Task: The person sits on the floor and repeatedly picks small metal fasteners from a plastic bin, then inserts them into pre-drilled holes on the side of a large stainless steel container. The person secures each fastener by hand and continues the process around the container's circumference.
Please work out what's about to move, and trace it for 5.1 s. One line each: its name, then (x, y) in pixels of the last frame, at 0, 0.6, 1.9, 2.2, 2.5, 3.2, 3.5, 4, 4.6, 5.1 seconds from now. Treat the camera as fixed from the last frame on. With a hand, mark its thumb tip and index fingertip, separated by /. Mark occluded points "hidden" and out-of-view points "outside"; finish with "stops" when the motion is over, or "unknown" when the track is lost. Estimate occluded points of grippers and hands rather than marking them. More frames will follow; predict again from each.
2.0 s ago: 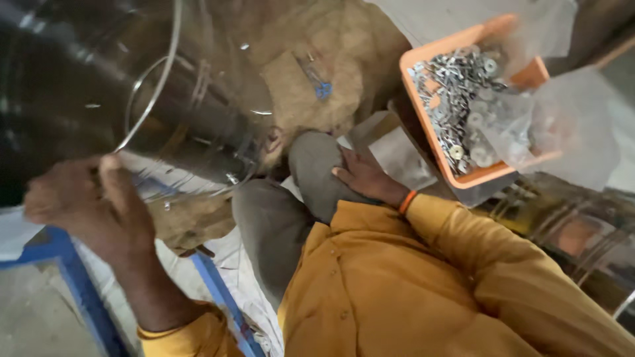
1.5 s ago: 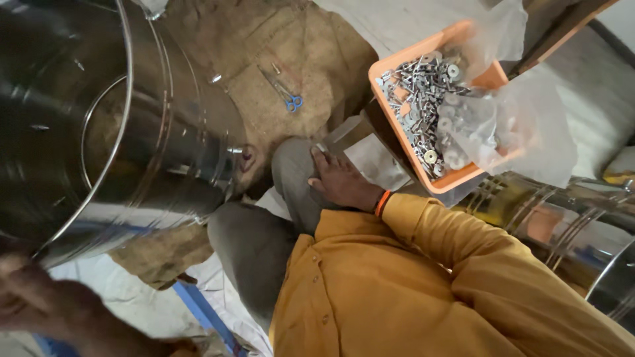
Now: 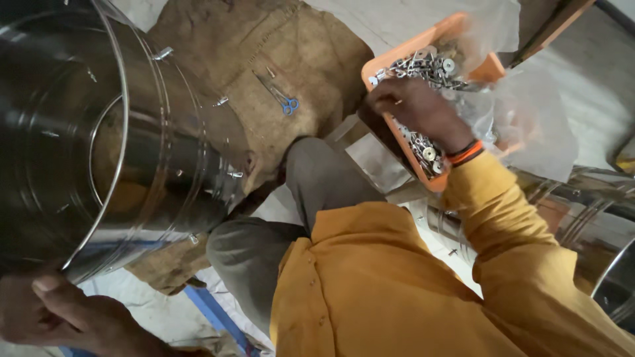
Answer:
large stainless steel container: (109, 139) (120, 149) stops
round metal washer: hidden hidden (401, 109) (312, 208) (305, 217) (288, 221) stops
left hand: (52, 284)/(67, 291) (204, 271)/(201, 277) (312, 226)/(309, 219) (313, 212)/(309, 207) (305, 218)/(304, 220) (288, 221)/(289, 223) (292, 221)/(293, 222) (285, 221)/(289, 222) (286, 223)/(288, 222) (279, 218)/(290, 220)
right hand: (381, 107)/(377, 102) (403, 108)/(398, 100) (408, 103)/(404, 96) (314, 208)/(313, 200) (338, 169)/(333, 166) (382, 99)/(380, 96) (377, 107)/(373, 99) (402, 102)/(402, 98) (407, 93)/(397, 87) (394, 88)/(389, 84)

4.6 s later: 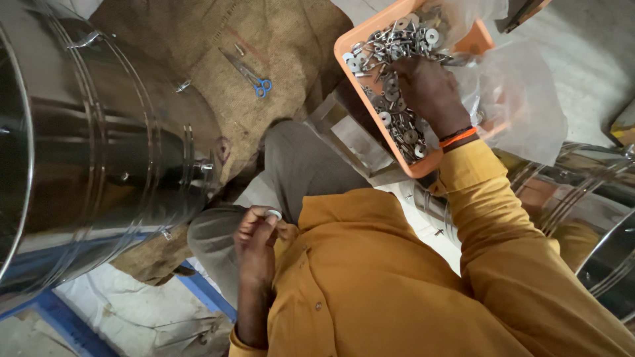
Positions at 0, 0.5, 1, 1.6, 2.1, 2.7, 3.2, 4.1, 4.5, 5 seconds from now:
round metal washer: (273, 215) (276, 214) (280, 203) (282, 199) (289, 198) (272, 205) (264, 202) (251, 214) (260, 207) (255, 201)
metal eye bolt: hidden hidden (335, 131) (290, 200) (285, 200) (274, 205) (267, 200) (255, 210) (263, 205) (258, 199)
left hand: (274, 217)/(276, 216) (266, 212)/(278, 213) (278, 206)/(282, 205) (280, 205)/(285, 202) (278, 208)/(275, 197) (268, 211)/(265, 205) (260, 206)/(262, 207) (248, 216)/(252, 217) (255, 209)/(255, 210) (239, 210)/(232, 208)
right hand: (399, 76)/(388, 70) (385, 70)/(380, 67) (349, 131)/(344, 125) (300, 203)/(300, 196) (297, 196)/(292, 184) (376, 84)/(377, 82) (382, 89)/(391, 81) (256, 256)/(244, 247) (273, 202)/(266, 199) (270, 194)/(264, 190)

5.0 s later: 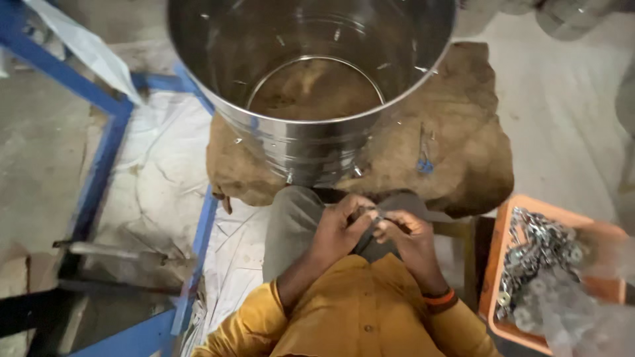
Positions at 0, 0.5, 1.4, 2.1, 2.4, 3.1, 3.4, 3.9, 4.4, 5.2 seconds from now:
large stainless steel container: (311, 64) (307, 58) (290, 57) (298, 46) stops
round metal washer: (378, 216) (408, 204) (408, 125) (401, 116) (397, 115) hidden hidden hidden hidden hidden
metal eye bolt: (378, 217) (406, 204) (403, 120) (404, 117) (400, 118) (405, 124) (406, 121) (412, 120) stops
left hand: (374, 213)/(370, 207) (290, 133)/(253, 110) (318, 91)/(321, 96) (380, 81)/(379, 86) (372, 100)/(384, 102) (403, 110)/(402, 107) (410, 101)/(412, 96) (400, 106)/(401, 101) (397, 108)/(397, 101) (403, 106)/(404, 104)
right hand: (384, 222)/(381, 215) (415, 213)/(411, 208) (413, 129)/(413, 128) (411, 126)/(416, 120) (407, 124)/(409, 119) (410, 123)/(409, 122) (413, 125)/(414, 124) (570, 215)/(482, 130) (444, 143)/(439, 152) (418, 128)/(423, 124)

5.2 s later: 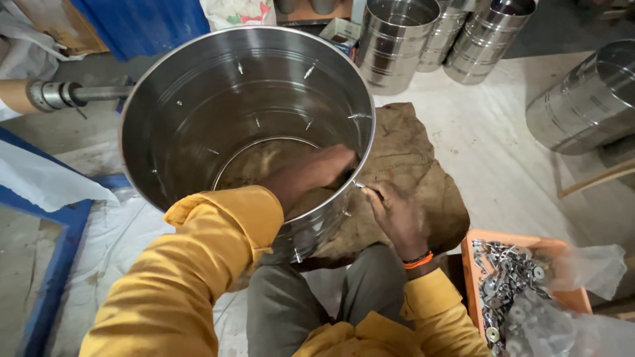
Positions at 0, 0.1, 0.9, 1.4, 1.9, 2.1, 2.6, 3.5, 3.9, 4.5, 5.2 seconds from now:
right hand: (366, 190)/(370, 186) (366, 189)/(368, 192) (363, 187)/(366, 198) (363, 188)/(369, 199) (363, 188)/(367, 198) (362, 189)/(366, 199) (363, 188)/(367, 198) (362, 188)/(364, 197) (361, 196)/(369, 193) (357, 199)/(367, 182) (362, 190)/(363, 191)

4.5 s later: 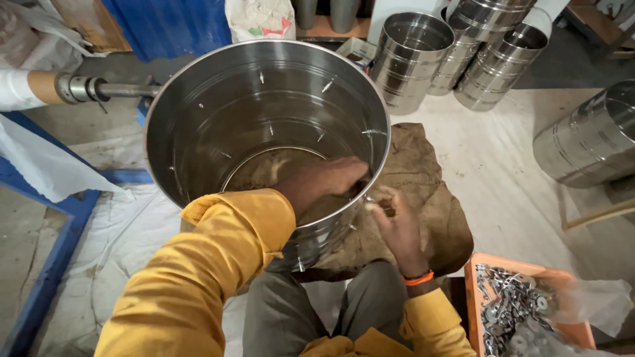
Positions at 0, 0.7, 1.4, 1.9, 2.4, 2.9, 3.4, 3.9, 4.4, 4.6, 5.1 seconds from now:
right hand: (370, 207)/(380, 191) (375, 199)/(376, 200) (369, 201)/(374, 200) (369, 207)/(381, 192) (367, 207)/(378, 191) (369, 202)/(378, 203) (373, 191)/(366, 209) (377, 203)/(380, 199) (368, 192)/(365, 212) (369, 192)/(371, 201) (371, 190)/(373, 203)

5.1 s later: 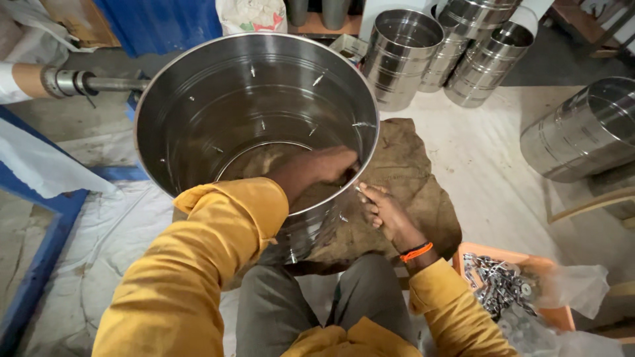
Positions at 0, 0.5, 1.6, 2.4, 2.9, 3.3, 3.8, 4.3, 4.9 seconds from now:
large stainless steel container: (257, 138) (257, 138) (257, 138) (269, 141) (301, 162) (306, 168) (325, 172) (336, 174) (336, 174)
metal eye bolt: (357, 187) (361, 186) (353, 192) (384, 142) hidden hidden hidden hidden hidden
left hand: (347, 180)/(353, 173) (347, 170)/(352, 170) (343, 177)/(349, 171) (274, 208)/(246, 209) (311, 191)/(288, 198) (261, 204)/(252, 209) (285, 204)/(272, 209) (289, 226)/(284, 213) (355, 271)/(356, 265)
right hand: (363, 186)/(365, 200) (372, 195)/(376, 189) (363, 193)/(347, 213) (369, 275)/(362, 283) (519, 295)/(515, 291) (512, 299)/(511, 295) (480, 282)/(482, 281) (475, 279)/(479, 280) (477, 309)/(485, 300)

